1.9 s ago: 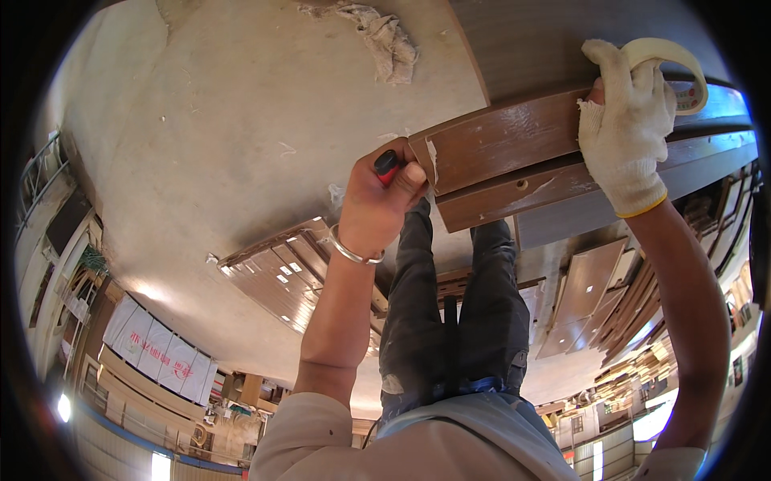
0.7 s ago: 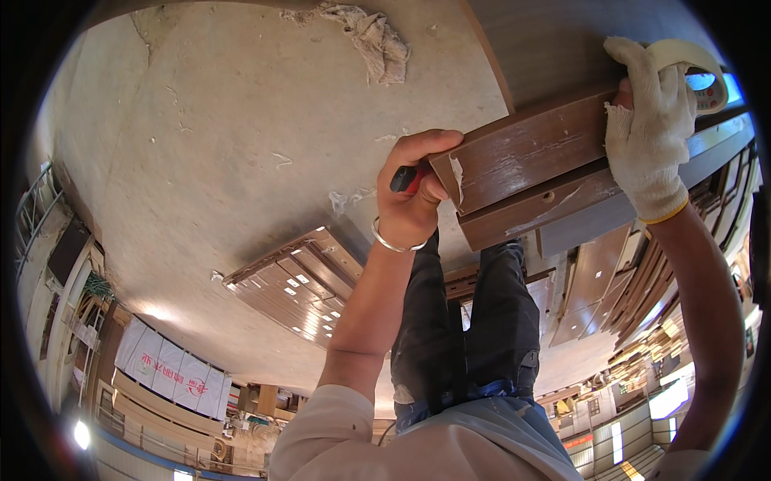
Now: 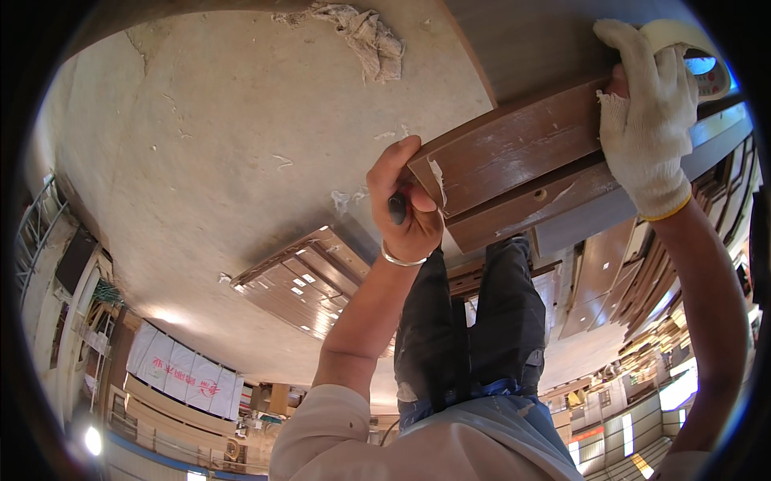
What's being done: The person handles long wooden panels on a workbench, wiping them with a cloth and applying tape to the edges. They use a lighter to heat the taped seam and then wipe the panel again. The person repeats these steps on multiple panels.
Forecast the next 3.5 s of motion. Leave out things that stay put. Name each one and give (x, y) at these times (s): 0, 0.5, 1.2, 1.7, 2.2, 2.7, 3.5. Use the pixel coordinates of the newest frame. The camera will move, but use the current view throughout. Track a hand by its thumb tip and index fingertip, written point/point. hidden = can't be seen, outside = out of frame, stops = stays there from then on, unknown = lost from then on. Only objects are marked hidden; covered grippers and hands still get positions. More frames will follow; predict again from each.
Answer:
roll of masking tape: (689, 60) (693, 75) (696, 69) (626, 26) (670, 226) (720, 194) hidden
red and black lighter: (398, 206) (378, 172) (367, 157) (311, 256) (515, 292) hidden hidden
wider long brown wooden panel: (578, 123) (567, 100) (522, 69) (673, 31) stops
left hand: (432, 207)/(404, 142) (432, 184)/(406, 133) (423, 194)/(391, 106) (316, 226)/(329, 253) (535, 289)/(527, 275) (659, 186)/(647, 178) (684, 168)/(674, 163)
right hand: (632, 74)/(602, 24) (615, 76)/(613, 37) (590, 67)/(596, 28) (580, 49)/(571, 34) (643, 237)/(656, 205) (703, 197)/(716, 168) unknown

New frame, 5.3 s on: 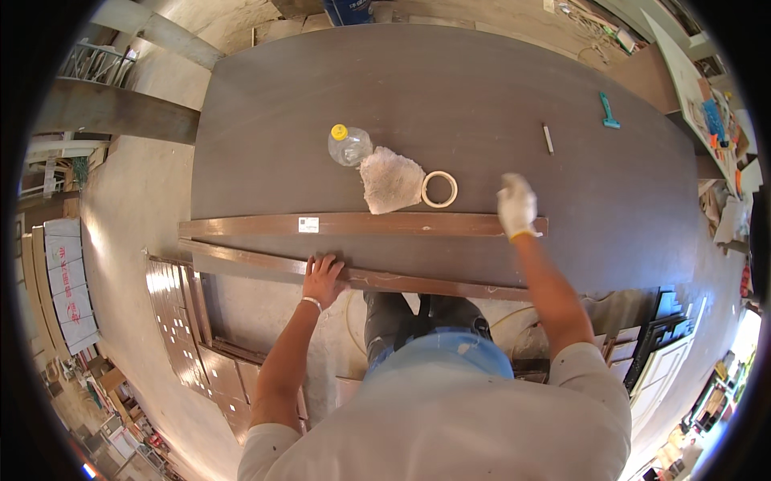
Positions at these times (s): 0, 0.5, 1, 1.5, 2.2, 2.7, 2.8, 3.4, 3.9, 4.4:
wider long brown wooden panel: (361, 224) (361, 224) (355, 228) (358, 236) (348, 228) (346, 230) (350, 237) stops
narrower long brown wooden panel: (361, 279) (352, 276) (347, 258) stops
off-white wiping cloth: (390, 180) (390, 180) (390, 180) (390, 180) (388, 166) (438, 190) (416, 194) (319, 207) (340, 196) (294, 209)
left hand: (343, 280)/(341, 263) (336, 277)/(337, 256) (327, 239)/(331, 218) (326, 234)/(330, 224) (371, 258)/(358, 224) (367, 271)/(363, 228) (369, 271)/(364, 229) (391, 270)/(388, 232) (330, 243)/(326, 222) (287, 226)/(287, 212)
right hand: (504, 191)/(505, 178) (545, 154)/(553, 156) (490, 228)/(491, 198) (486, 236)/(484, 222) (403, 173)/(406, 167) (492, 181)/(453, 156) (469, 189)/(430, 171) (358, 211)/(352, 204) (366, 208)/(365, 199) (327, 217)/(330, 202)

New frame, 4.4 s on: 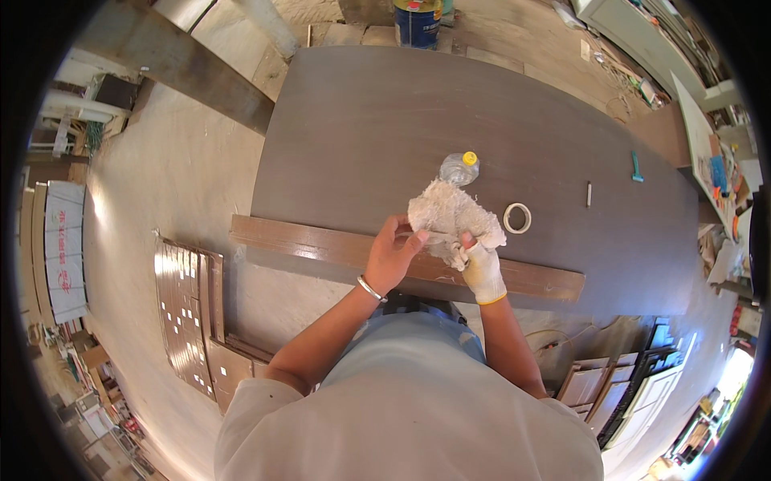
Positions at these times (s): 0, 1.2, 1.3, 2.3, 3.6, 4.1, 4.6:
off-white wiping cloth: (454, 220) (473, 259) (478, 266) (467, 217) (236, 220) (265, 238) (272, 141)
clear plastic bottle with yellow cap: (459, 170) (459, 170) (454, 168) (427, 181) (392, 172) stops
left hand: (421, 233)/(416, 220) (432, 206)/(421, 172) (439, 183)/(430, 149) (405, 181)/(427, 171) (375, 279)/(381, 265) (369, 271)/(365, 248) (322, 272)/(323, 254)
right hand: (464, 231)/(459, 218) (469, 267)/(464, 257) (475, 272)/(473, 261) (474, 219)/(466, 208) (244, 231)/(239, 217) (279, 258)/(271, 248) (292, 152)/(292, 145)

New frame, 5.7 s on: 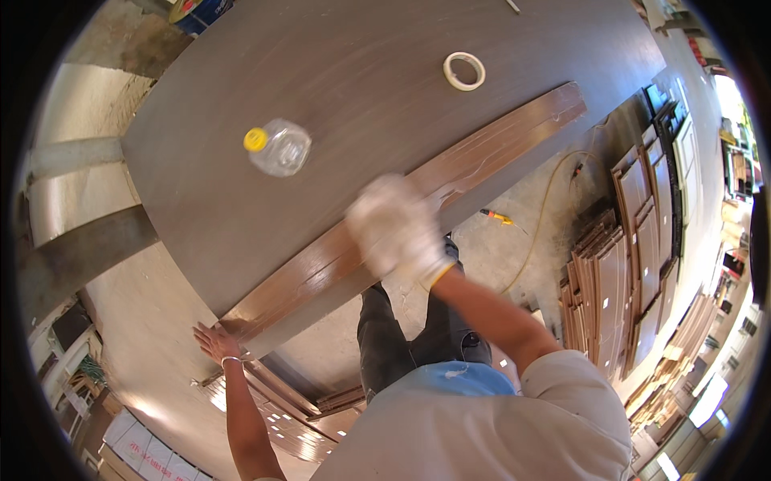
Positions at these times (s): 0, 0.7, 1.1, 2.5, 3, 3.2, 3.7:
off-white wiping cloth: (388, 219) (562, 104) (566, 91) (527, 141) (551, 94) (534, 111) (358, 255)
left hand: (216, 324)/(197, 319) (444, 152)/(427, 125) (450, 154)/(431, 129) (447, 153)/(429, 129) (453, 154)/(437, 127) (439, 168)/(424, 135) (329, 304)/(300, 284)
right hand: (386, 242)/(377, 223) (544, 110)/(552, 102) (556, 95)/(552, 87) (527, 138)/(525, 122) (547, 118)/(540, 101) (520, 126)/(524, 105) (363, 274)/(340, 259)

